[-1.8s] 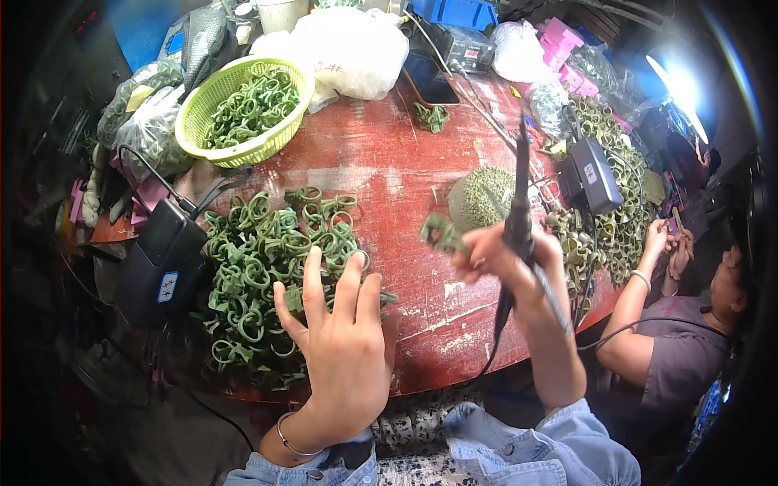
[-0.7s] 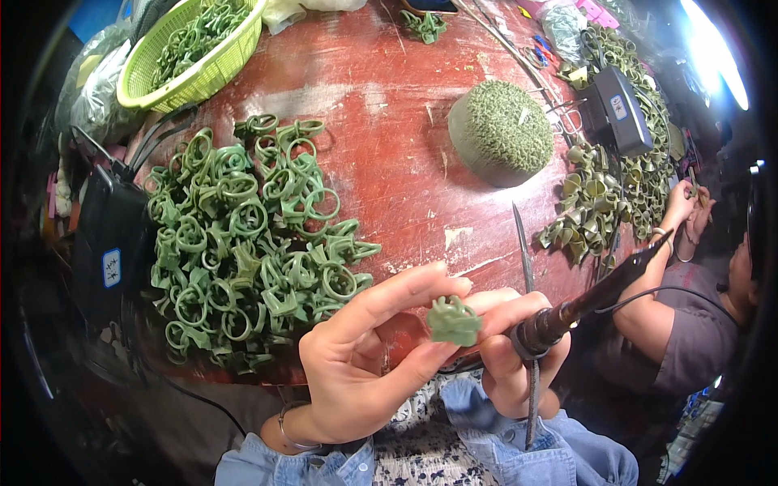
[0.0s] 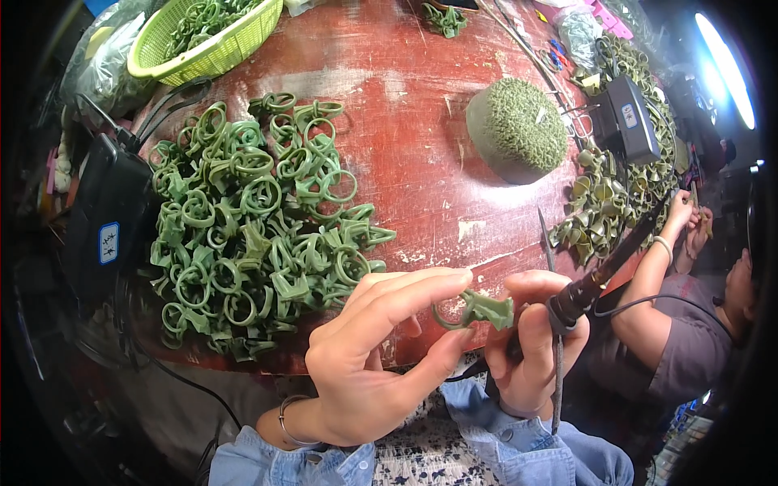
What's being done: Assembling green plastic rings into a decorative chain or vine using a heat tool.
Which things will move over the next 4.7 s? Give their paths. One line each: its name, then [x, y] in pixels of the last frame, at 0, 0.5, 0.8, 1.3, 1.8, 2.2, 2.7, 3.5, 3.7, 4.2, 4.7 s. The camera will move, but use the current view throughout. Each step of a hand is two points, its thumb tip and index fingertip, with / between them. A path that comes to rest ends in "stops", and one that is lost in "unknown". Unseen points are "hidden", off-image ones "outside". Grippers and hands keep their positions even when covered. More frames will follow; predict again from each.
black soldering iron: [586, 292] [572, 310] [551, 295] outside outside [604, 242] [596, 319] [596, 314] [594, 315] [582, 326] [553, 297]
flat metal file: [556, 322] [550, 325] [533, 317] [559, 61] [580, 142] [586, 258] [586, 308] [574, 328] [572, 333] [565, 345] [533, 333]
green plastic ring: [475, 311] [467, 321] [462, 322] [401, 332] [376, 340] [401, 299] [422, 334] [419, 357] [420, 362] stops
green plastic ring: [449, 22] [449, 22] [449, 22] [449, 22] [444, 15] [461, 249] [462, 303] [498, 330] [500, 334] [482, 339] [476, 340]
left hand: [455, 334]/[448, 280] [470, 339]/[455, 287] [472, 344]/[449, 290] [408, 351]/[413, 283] [432, 314]/[426, 295] [440, 268]/[458, 238] [486, 335]/[487, 278] [490, 356]/[482, 300] [492, 359]/[486, 307] [484, 359]/[479, 318] [497, 366]/[495, 315]
right hand: [531, 311]/[513, 282] [498, 322]/[494, 287] [482, 309]/[470, 280] [514, 38]/[496, 52] outside/[462, 7] [522, 282]/[501, 253] [521, 326]/[516, 306] [543, 328]/[526, 311] [542, 328]/[525, 312] [516, 351]/[509, 302] [494, 318]/[472, 305]

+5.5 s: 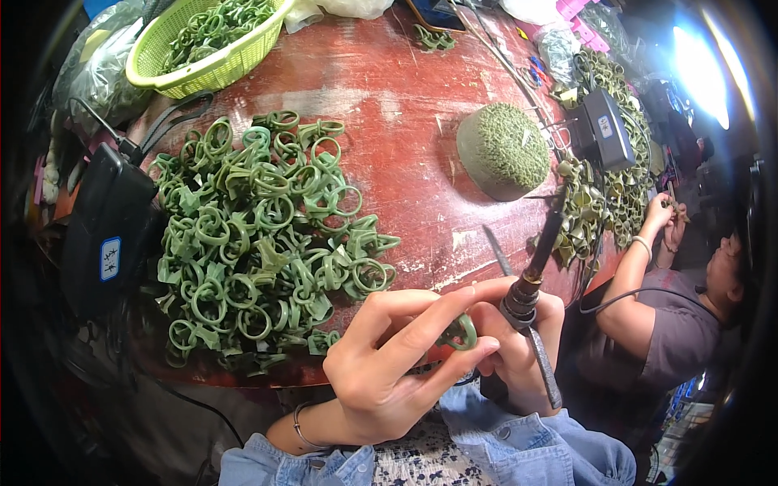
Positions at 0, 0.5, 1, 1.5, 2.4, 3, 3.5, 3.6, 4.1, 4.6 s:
black soldering iron: [529, 284] [558, 267] outside outside [570, 112] [562, 188] stops
flat metal file: [526, 318] [566, 318] [500, 130] [430, 26] [560, 148] [504, 69] outside outside outside [426, 47]
green plastic ring: [421, 351] [414, 345] [413, 326] [405, 330] [413, 331] [456, 321] [404, 319] [413, 310] [403, 310] [427, 334]
white plastic bag: [346, 7] [346, 7] [346, 7] [346, 7] [346, 7] [346, 7] outside outside outside outside
left hand: [481, 347]/[464, 291] [493, 328]/[457, 287] [425, 311]/[439, 297] [435, 300]/[431, 310] [455, 306]/[446, 322] [500, 307]/[491, 311] [457, 308]/[453, 310] [467, 305]/[461, 306] [465, 309]/[464, 306] [483, 327]/[479, 325]
right hand: [475, 305]/[459, 295] [517, 287]/[514, 274] [436, 10]/[437, 28] [412, 8]/[422, 23] [556, 126]/[562, 134] [466, 66]/[496, 34] outside outside [437, 22]/[473, 32] [396, 52]/[436, 43]

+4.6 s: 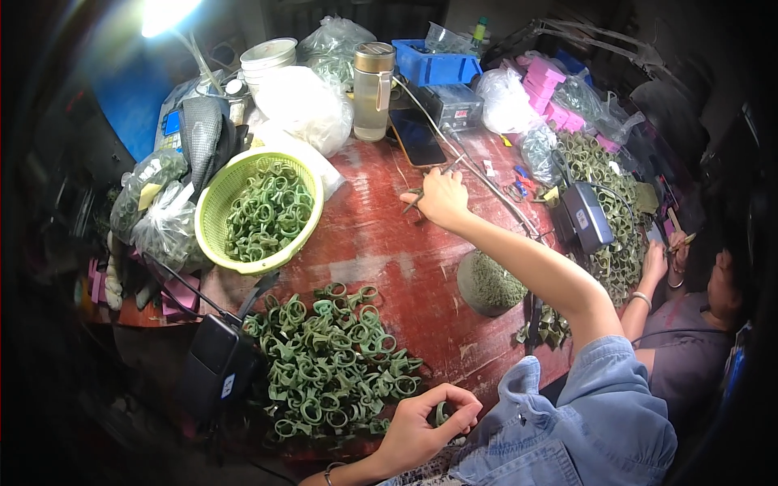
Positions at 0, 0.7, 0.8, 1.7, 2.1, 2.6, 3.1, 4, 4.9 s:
flat metal file: [428, 188] [468, 347] [469, 350] [521, 408] [528, 415] [520, 408] [511, 408] [518, 413] [505, 407]
green plastic ring: [442, 416] [429, 431] [431, 429] [436, 412] [445, 418] [447, 420] [447, 429] [448, 444] [436, 439]
green plastic ring: [438, 202] [449, 347] [449, 347] [476, 393] [474, 404] [472, 411] [481, 413] [474, 412] [467, 419]
green plastic ring: [438, 202] [449, 347] [449, 347] [455, 344] stops
left hand: [475, 409]/[476, 407] [460, 422]/[462, 416] [461, 420]/[462, 413] [468, 407]/[460, 381] [472, 420]/[472, 393] [485, 423]/[463, 396] [489, 424]/[474, 398] [479, 422]/[463, 397] [481, 429]/[463, 404]
right hand: [405, 199]/[435, 182] [445, 356]/[446, 339] [445, 363]/[445, 345] [468, 416]/[474, 408] [472, 429]/[480, 417] [470, 421]/[480, 406] [470, 427]/[475, 409] [478, 420]/[487, 396] [468, 418]/[466, 396]

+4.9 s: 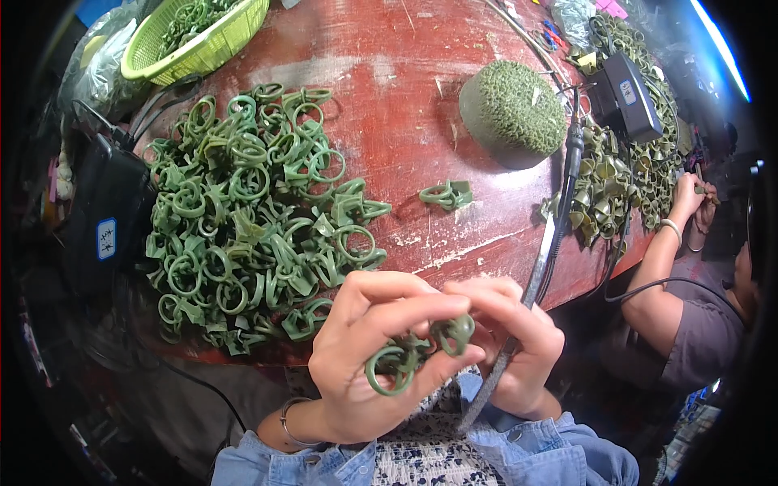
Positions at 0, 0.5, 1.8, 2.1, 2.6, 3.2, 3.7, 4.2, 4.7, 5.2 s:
black soldering iron: [573, 156] [573, 156] [573, 156] [573, 156] [573, 156] [573, 156] [573, 143] [580, 269] [522, 323] [515, 317]
flat metal file: [520, 323] [483, 239] [550, 336] [551, 342] [549, 346] [601, 299] [577, 181] [594, 313] [567, 329] [561, 328]
green plastic ring: [393, 366] [367, 322] [394, 348] [390, 356] [388, 364] [376, 352] [405, 326] [417, 315] stops
green plastic ring: [453, 333] [413, 316] hidden hidden hidden hidden hidden hidden hidden hidden
green plastic ring: [446, 194] [448, 203] [451, 328] [480, 321] [481, 327] [448, 315] [455, 292] [463, 275] stops
left hand: [476, 358]/[450, 303] [368, 329]/[400, 268] [479, 358]/[442, 297] [467, 350]/[440, 295] [462, 350]/[441, 299] [450, 338]/[424, 291] [454, 313]/[434, 280] [466, 299]/[443, 263] [464, 294]/[445, 261] [457, 293]/[438, 258]
right hand: [454, 331]/[457, 289] [447, 232]/[447, 203] [471, 347]/[481, 309] [490, 351]/[493, 316] [487, 346]/[491, 323] [599, 229]/[586, 222] [566, 157]/[584, 145] [563, 296]/[568, 283] [497, 341]/[530, 319] [491, 338]/[528, 315]

